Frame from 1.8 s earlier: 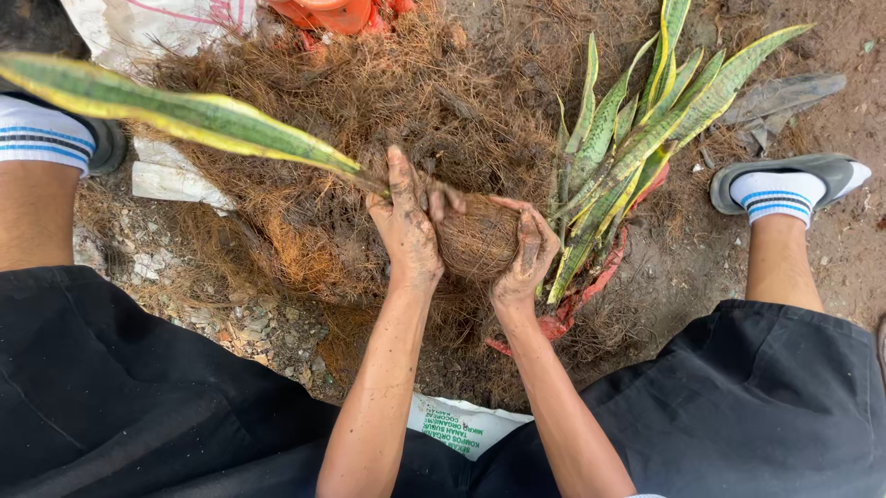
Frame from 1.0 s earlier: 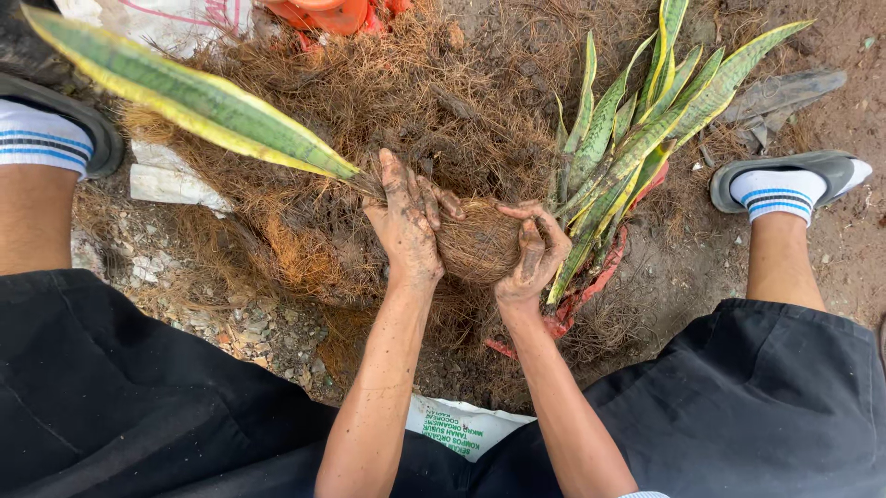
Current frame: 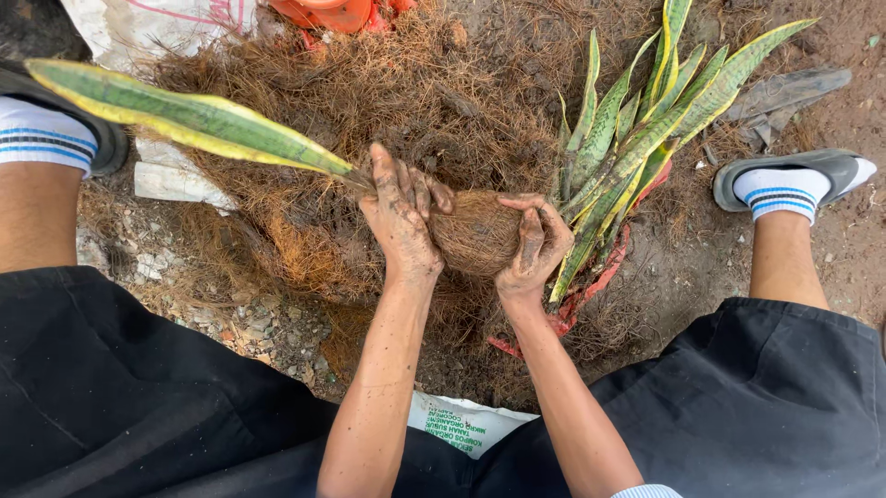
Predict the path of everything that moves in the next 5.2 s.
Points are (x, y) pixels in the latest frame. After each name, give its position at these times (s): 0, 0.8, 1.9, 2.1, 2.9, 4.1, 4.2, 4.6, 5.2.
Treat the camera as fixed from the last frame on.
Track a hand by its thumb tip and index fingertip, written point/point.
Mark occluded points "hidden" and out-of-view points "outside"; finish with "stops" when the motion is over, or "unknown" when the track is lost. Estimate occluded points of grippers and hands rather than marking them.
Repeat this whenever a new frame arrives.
snake plant with coconut fiber root ball: (473, 231) (469, 236) (509, 193) (531, 116) (499, 4) (486, 1) (495, 12) stops
snake plant leaf cutting: (563, 176) (563, 176) (563, 176) (563, 176) (563, 176) (563, 176) (563, 176) (563, 176) (572, 195)
left hand: (377, 142)/(404, 188) (389, 138)/(405, 177) (401, 174)/(428, 170) (468, 196)/(456, 199) (453, 187)/(451, 189) (445, 191)/(446, 191) (445, 191)/(446, 195) (451, 201)/(448, 206) (446, 204)/(446, 208)
right hand: (536, 214)/(511, 207) (504, 229)/(486, 198) (567, 183)/(558, 178) (590, 120)/(574, 111) outside outside outside (596, 145)/(599, 140) (592, 189)/(595, 198)

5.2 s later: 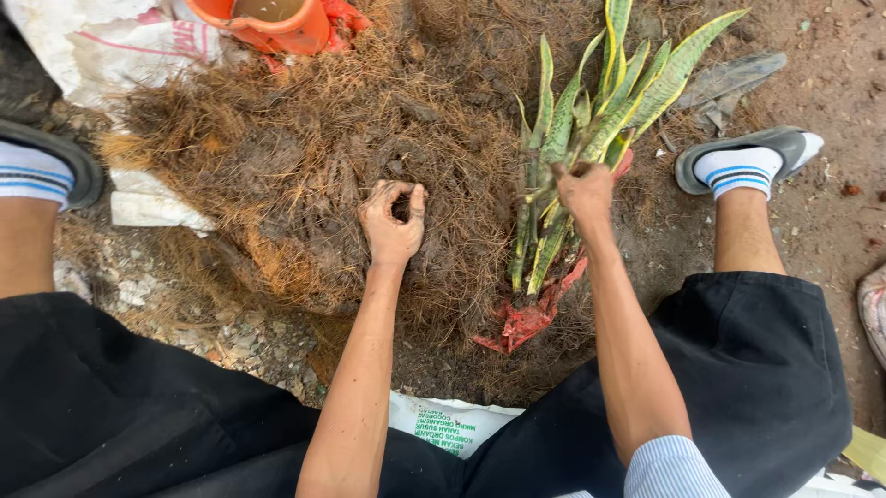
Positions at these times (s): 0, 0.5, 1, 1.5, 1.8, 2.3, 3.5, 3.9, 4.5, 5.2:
snake plant leaf cutting: (533, 173) (506, 104) (400, 108) (317, 103) (316, 105) (312, 104) (347, 96) (300, 105) (317, 102) (310, 141)
clump of muddy coconut fiber: hidden hidden hidden hidden hidden (418, 240) (410, 192) (403, 194) (416, 193) (417, 211)
left hand: (416, 187)/(418, 192) (432, 163)/(440, 157) (410, 162)/(415, 147) (352, 145)/(355, 127) (354, 148)/(358, 127) (346, 146)/(352, 126) (379, 154)/(403, 148) (375, 134)/(388, 142) (376, 134)/(396, 162) (374, 137)/(382, 165)
right hand: (558, 173)/(562, 181) (491, 166)/(499, 174) (440, 195)/(425, 180) (411, 265)/(413, 205) (416, 261)/(410, 204) (427, 260)/(422, 219) (415, 190)/(423, 171) (423, 183)/(418, 167) (446, 187)/(425, 197) (433, 200)/(446, 202)

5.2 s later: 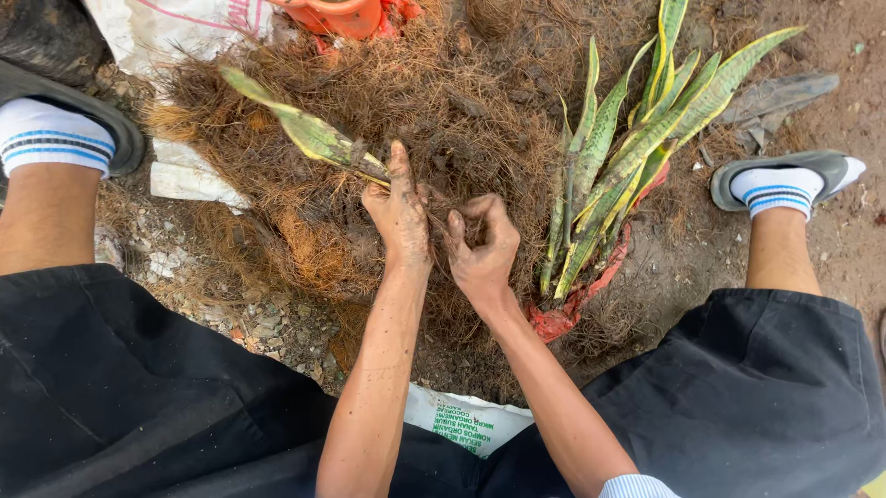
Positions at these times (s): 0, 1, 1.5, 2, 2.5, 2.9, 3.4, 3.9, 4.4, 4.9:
snake plant leaf cutting: (332, 145) (321, 90) (243, 129) (234, 117) (270, 113) (270, 114) (276, 115) (317, 116) (307, 132) (343, 98)
clump of muddy coconut fiber: (440, 221) (451, 204) (453, 206) (397, 218) (404, 237) (402, 237) (389, 251) (431, 231) (441, 231) (462, 235)
left hand: (400, 143)/(406, 173) (417, 143)/(430, 166) (409, 135)/(422, 154) (360, 130)/(371, 155) (383, 156)/(373, 162) (386, 156)/(365, 170) (378, 164)/(382, 184) (408, 164)/(404, 171) (408, 162)/(403, 174) (442, 165)/(437, 181)
right hand: (458, 211)/(470, 211) (480, 191)/(466, 197) (486, 190)/(476, 191) (470, 226)/(458, 211) (457, 269)/(462, 203) (468, 256)/(472, 211) (484, 212)/(494, 190) (461, 237)/(458, 215) (458, 266)/(473, 221) (502, 229)/(505, 202)

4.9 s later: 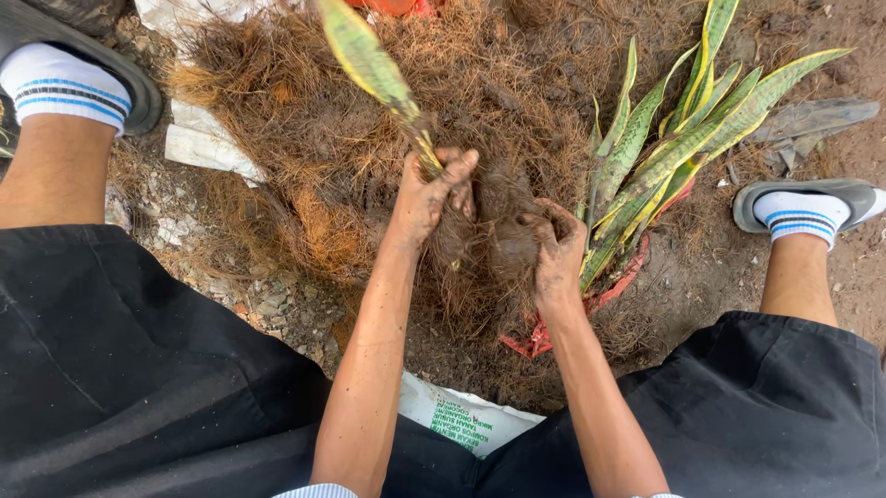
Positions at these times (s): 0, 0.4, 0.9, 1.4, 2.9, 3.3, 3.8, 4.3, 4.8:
snake plant leaf cutting: (381, 76) (382, 81) (387, 81) (498, 63) (463, 71) (390, 61) (424, 64) (291, 93) (316, 95)
clump of muddy coconut fiber: (485, 228) (484, 227) (508, 206) (501, 212) (506, 207) (493, 208) (500, 216) (484, 207) (476, 226)
left hand: (473, 155)/(466, 171) (474, 154)/(463, 175) (444, 147)/(487, 150) (509, 160)/(492, 160) (514, 167)/(495, 155) (473, 154)/(429, 160) (481, 160)/(460, 151) (467, 136)/(473, 146) (448, 139)/(443, 162)
right hand: (527, 226)/(528, 199) (499, 252)/(524, 180) (483, 221)/(537, 195) (520, 203)/(533, 184) (520, 198)/(528, 188) (493, 198)/(523, 180) (537, 206)/(541, 185) (513, 201)/(512, 195) (504, 208)/(516, 195)

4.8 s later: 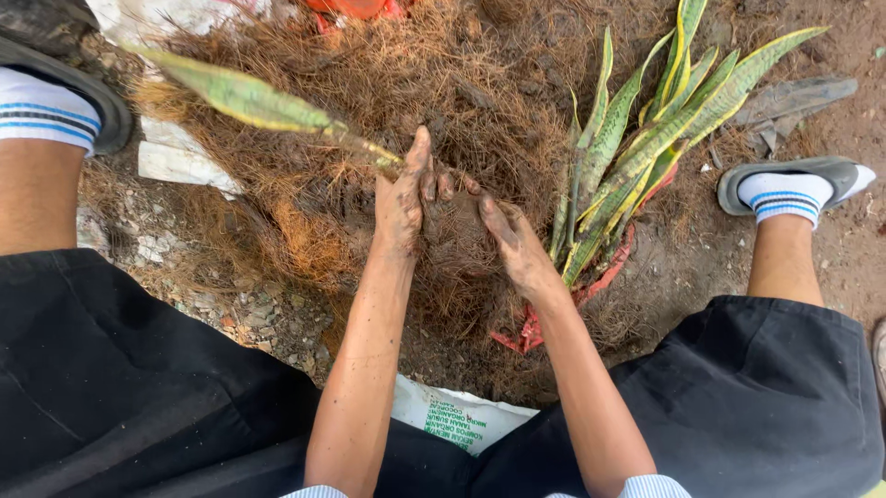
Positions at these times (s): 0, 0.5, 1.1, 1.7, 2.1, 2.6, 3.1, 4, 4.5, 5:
snake plant leaf cutting: (284, 111) (315, 121) (305, 87) (242, 121) (284, 158) (306, 120) (302, 90) (300, 152) (313, 113) (297, 86)
clump of muddy coconut fiber: (457, 232) (464, 225) (466, 229) (468, 220) (467, 236) (475, 228) (472, 236) (476, 238) (467, 237) (467, 231)
left hand: (422, 146)/(419, 169) (409, 135)/(423, 171) (429, 139)/(428, 160) (430, 148)/(441, 177) (410, 144)/(426, 168) (436, 143)/(438, 167) (425, 148)/(432, 157) (419, 143)/(432, 162) (426, 148)/(409, 147) (409, 143)/(402, 154)
right hand: (484, 213)/(497, 197) (501, 207)/(495, 201) (497, 194)/(508, 204) (510, 194)/(506, 192) (505, 183)/(506, 210) (523, 198)/(511, 199) (526, 200)/(525, 197) (517, 195)/(502, 186) (499, 202)/(506, 202) (510, 196)/(490, 194)

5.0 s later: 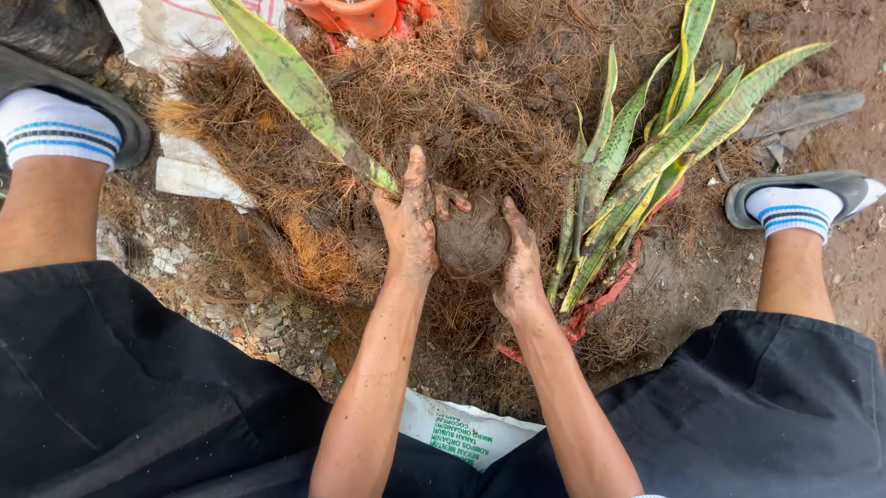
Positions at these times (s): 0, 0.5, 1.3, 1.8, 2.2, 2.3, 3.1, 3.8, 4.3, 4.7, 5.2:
snake plant leaf cutting: (305, 97) (239, 160) (289, 197) (302, 110) (297, 124) (298, 115) (275, 177) (320, 103) (277, 181) (261, 185) (346, 122)
clump of muddy coconut fiber: (472, 238) (484, 244) (481, 242) (488, 242) (485, 235) (484, 235) (483, 241) (500, 235) (494, 220) (492, 230) (495, 235)
left hand: (414, 151)/(407, 162) (427, 162)/(433, 169) (407, 156)/(426, 183) (421, 154)/(427, 178) (428, 157)/(430, 174) (427, 161)/(428, 176) (430, 166)/(431, 177) (471, 171)/(465, 170) (435, 161)/(445, 189) (442, 152)/(452, 183) (450, 157)/(450, 166)
right hand: (515, 203)/(495, 201) (524, 195)/(524, 198) (524, 197)/(493, 201) (519, 204)/(506, 204) (515, 199)/(518, 193) (517, 198)/(523, 192) (524, 201)/(510, 208) (555, 220)/(535, 204) (553, 213)/(530, 189) (533, 210)/(513, 194) (552, 219)/(524, 197)

